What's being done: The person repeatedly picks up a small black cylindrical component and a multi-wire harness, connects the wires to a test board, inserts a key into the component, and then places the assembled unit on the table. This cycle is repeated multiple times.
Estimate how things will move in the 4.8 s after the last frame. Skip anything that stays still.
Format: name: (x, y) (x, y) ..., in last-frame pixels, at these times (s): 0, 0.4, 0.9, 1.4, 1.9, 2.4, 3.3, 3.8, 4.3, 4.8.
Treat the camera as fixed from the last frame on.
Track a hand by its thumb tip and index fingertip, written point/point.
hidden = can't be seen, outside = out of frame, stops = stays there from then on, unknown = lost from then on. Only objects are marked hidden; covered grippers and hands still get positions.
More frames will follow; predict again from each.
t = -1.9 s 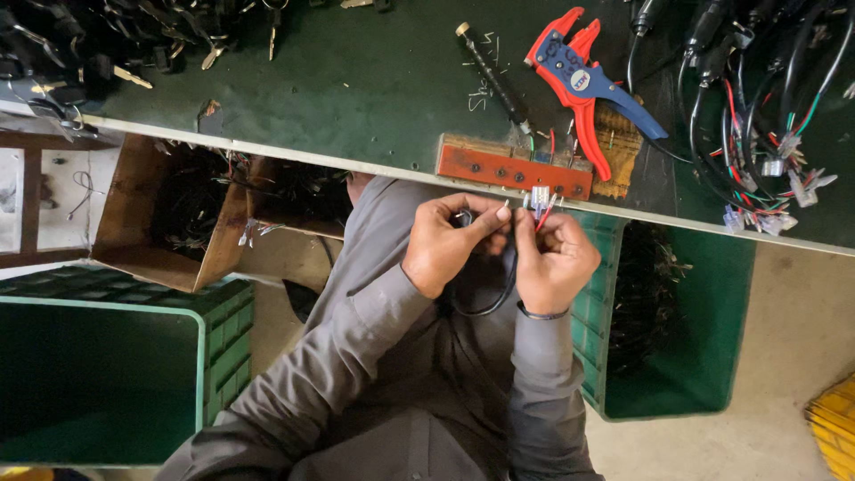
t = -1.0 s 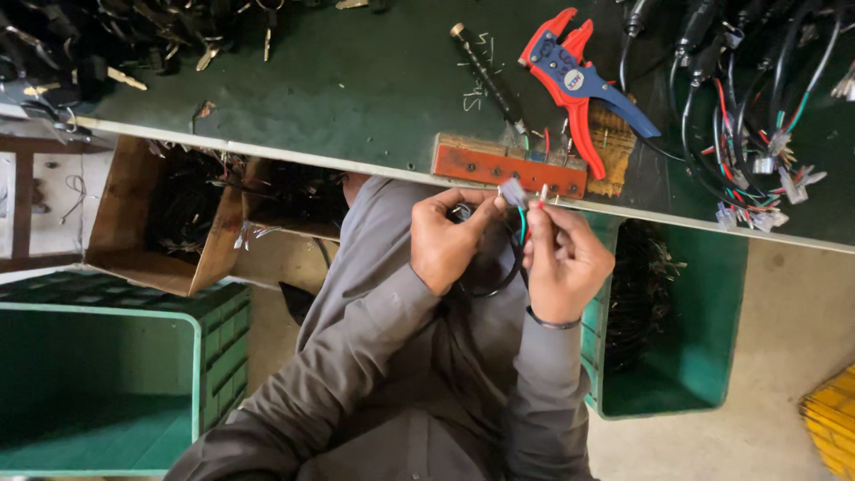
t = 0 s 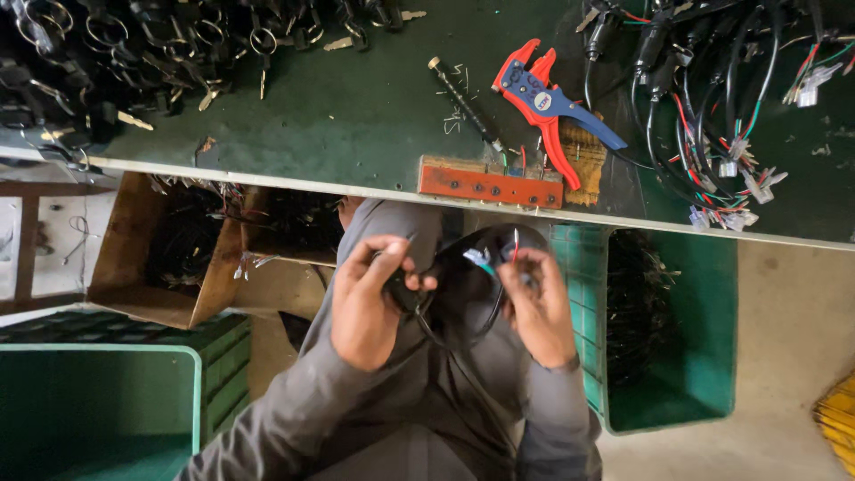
black ignition switch with wire harness: (434, 297) (431, 396) (450, 423) (443, 345) (432, 322) (468, 291) (460, 284) (460, 264) (462, 263) (467, 262)
left hand: (393, 247)/(400, 248) (373, 328)/(386, 328) (430, 388)/(432, 377) (446, 343)/(435, 334) (405, 290)/(396, 287) (482, 277)/(487, 268) (477, 266)/(474, 263) (472, 232)/(474, 237) (470, 224)/(470, 225) (474, 231)/(485, 242)
right hand: (506, 272)/(514, 259) (482, 370)/(503, 323) (585, 410)/(573, 398) (530, 281)/(538, 255) (531, 268)/(522, 256) (523, 284)/(519, 277) (493, 282)/(495, 275) (491, 232)/(498, 238) (510, 230)/(515, 221) (507, 217)/(513, 212)

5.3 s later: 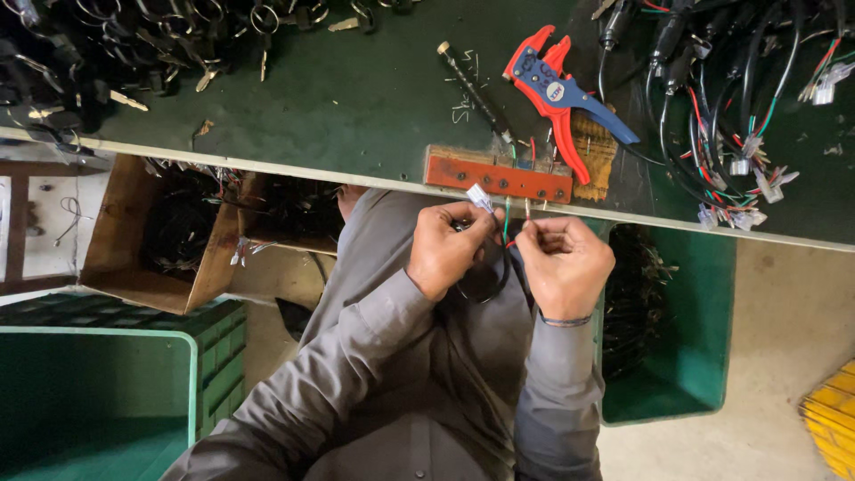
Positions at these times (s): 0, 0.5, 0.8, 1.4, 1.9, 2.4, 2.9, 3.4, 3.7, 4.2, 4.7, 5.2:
black ignition switch with wire harness: (484, 244) (473, 242) (483, 237) (492, 238) (489, 239) (485, 236) (498, 305) (504, 294) (506, 288) (505, 301) (513, 330) (502, 286)
black-headed keys on a ring: hidden hidden hidden hidden hidden hidden (544, 348) (529, 307) (529, 310) (538, 317) (543, 354) (635, 298)
left hand: (496, 210)/(495, 232) (495, 215)/(499, 217) (495, 206)/(498, 223) (497, 204)/(496, 225) (496, 206)/(497, 221) (492, 203)/(490, 207) (525, 363)/(553, 312) (512, 326)/(524, 293) (511, 319)/(520, 286) (506, 332)/(519, 314) (502, 352)/(508, 334) (505, 311)/(521, 271)
right hand: (526, 224)/(535, 228) (502, 195)/(522, 183) (543, 206)/(547, 204) (550, 218)/(541, 214) (526, 210)/(522, 211) (504, 204)/(497, 208) (510, 204)/(502, 207) (528, 313)/(522, 305) (527, 320)/(533, 312) (526, 320)/(522, 312) (534, 379)/(549, 357) (601, 311)/(609, 298)

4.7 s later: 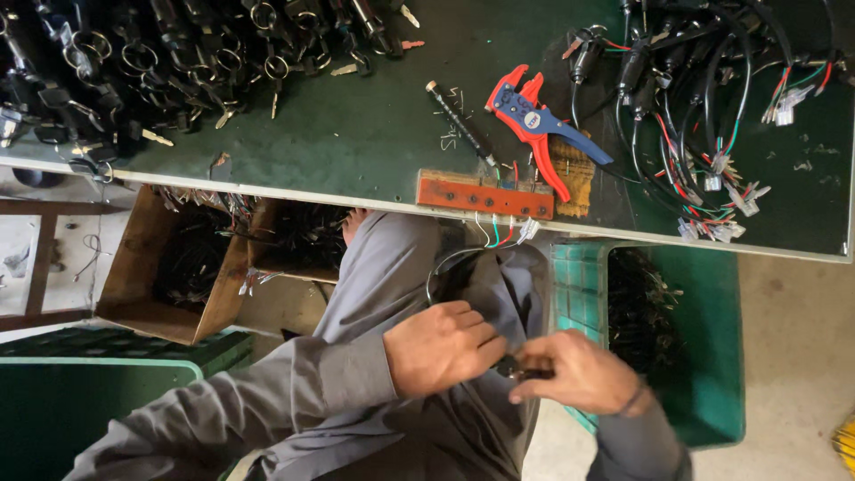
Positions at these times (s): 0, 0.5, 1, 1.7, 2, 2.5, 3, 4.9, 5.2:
black ignition switch with wire harness: (488, 341) (471, 296) (482, 297) (480, 302) (479, 297) (481, 300) (488, 307) hidden hidden
black-headed keys on a ring: (526, 371) (600, 307) (565, 319) (565, 333) (568, 334) (565, 329) (539, 321) hidden hidden
left hand: (478, 362)/(483, 345) (476, 319)/(488, 282) (483, 317)/(499, 278) (479, 314)/(496, 285) (480, 310)/(493, 281) (485, 316)/(501, 284) (481, 322)/(509, 291) unknown
right hand: (518, 396)/(533, 375) (571, 321)/(577, 309) (531, 294)/(549, 303) (542, 327)/(555, 324) (548, 325)/(572, 323) (539, 313)/(568, 319) (517, 305)/(533, 306) (482, 326)/(475, 314) (492, 309)/(484, 298)

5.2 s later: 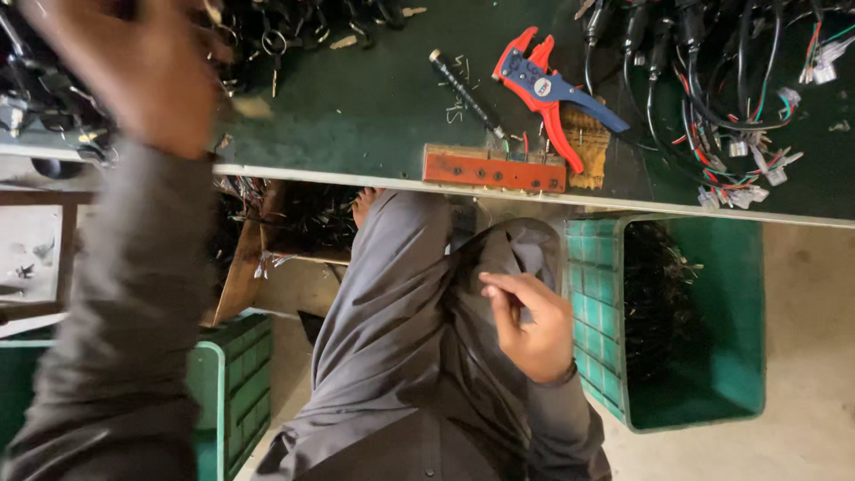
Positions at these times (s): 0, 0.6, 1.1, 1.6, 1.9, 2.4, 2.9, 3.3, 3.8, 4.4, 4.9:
black ignition switch with wire harness: hidden (491, 285) (462, 304) (471, 270) (466, 274) (461, 272) (458, 245) (462, 240) (473, 225) (475, 214) (479, 217)
left hand: outside (433, 285)/(477, 264) (456, 318)/(462, 281) (494, 257)/(492, 252) (488, 265)/(486, 258) (477, 248)/(479, 251) (469, 214)/(471, 216) (472, 205)/(471, 209) (492, 202)/(483, 189) (495, 204)/(491, 196) (502, 196)/(500, 191)
right hand: (498, 289)/(489, 277) (566, 305)/(560, 264) (567, 287)/(543, 281) (520, 284)/(513, 282) (505, 285)/(504, 277) (496, 253)/(495, 253) (496, 210)/(501, 215) (517, 213)/(536, 205) (543, 204)/(536, 201) (514, 216)/(526, 203) (508, 209)/(535, 207)

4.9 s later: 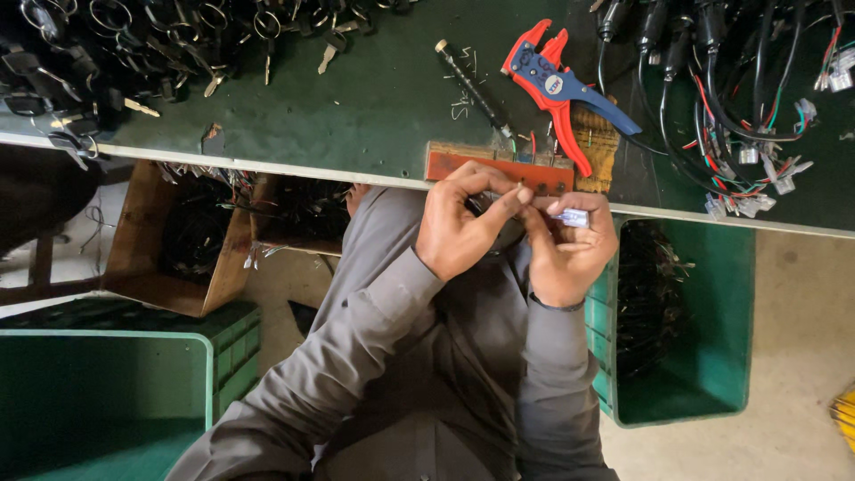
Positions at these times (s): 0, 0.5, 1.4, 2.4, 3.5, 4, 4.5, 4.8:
black ignition switch with wire harness: (494, 216) (495, 237) (487, 243) (487, 240) (485, 240) (488, 237) (483, 256) (495, 292)
left hand: (522, 197)/(519, 191) (509, 213)/(505, 227) (501, 213)/(499, 230) (503, 208)/(499, 229) (500, 204)/(498, 217) (499, 203)/(500, 211) (512, 321)/(529, 267) (495, 330)/(519, 274)
right hand: (524, 208)/(554, 208) (527, 198)/(535, 195) (524, 207)/(528, 207) (533, 214)/(534, 221) (521, 224)/(526, 224) (510, 215)/(507, 212) (507, 203)/(500, 206) (533, 251)/(516, 246)

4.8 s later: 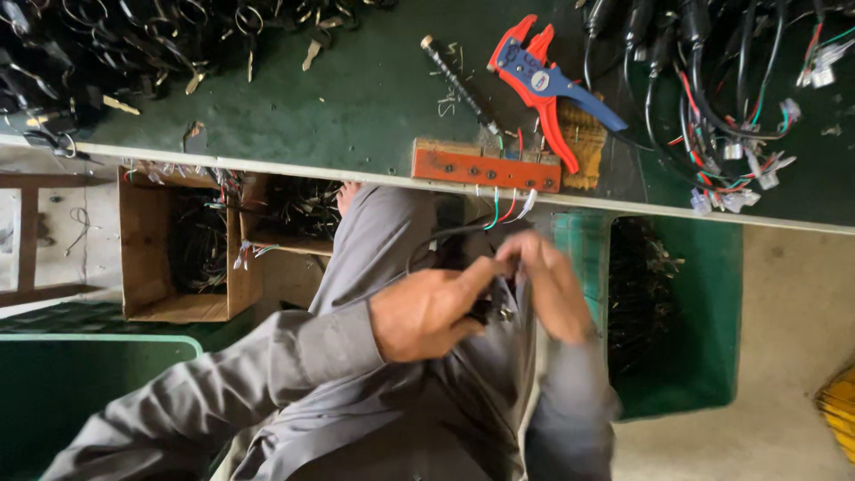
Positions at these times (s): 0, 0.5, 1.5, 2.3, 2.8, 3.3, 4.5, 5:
black ignition switch with wire harness: (478, 297) (486, 298) (496, 300) (487, 284) (486, 285) (491, 290) (504, 285) (509, 282)
black-headed keys on a ring: (505, 313) (509, 309) (520, 312) (555, 329) (533, 318) (537, 317) (542, 321) (547, 314)
left hand: (479, 335)/(502, 278) (474, 330)/(492, 287) (488, 332)/(513, 276) (489, 310)/(510, 273) (488, 309)/(505, 267) (496, 318)/(514, 274) (509, 310)/(523, 265) (509, 309)/(526, 263)
right hand: (519, 254)/(502, 250) (503, 328)/(498, 316) (507, 319)/(517, 296) (572, 301)/(557, 318) (555, 289)/(533, 311) (562, 290)/(539, 313) (559, 291)/(540, 314) (567, 291)/(547, 309)

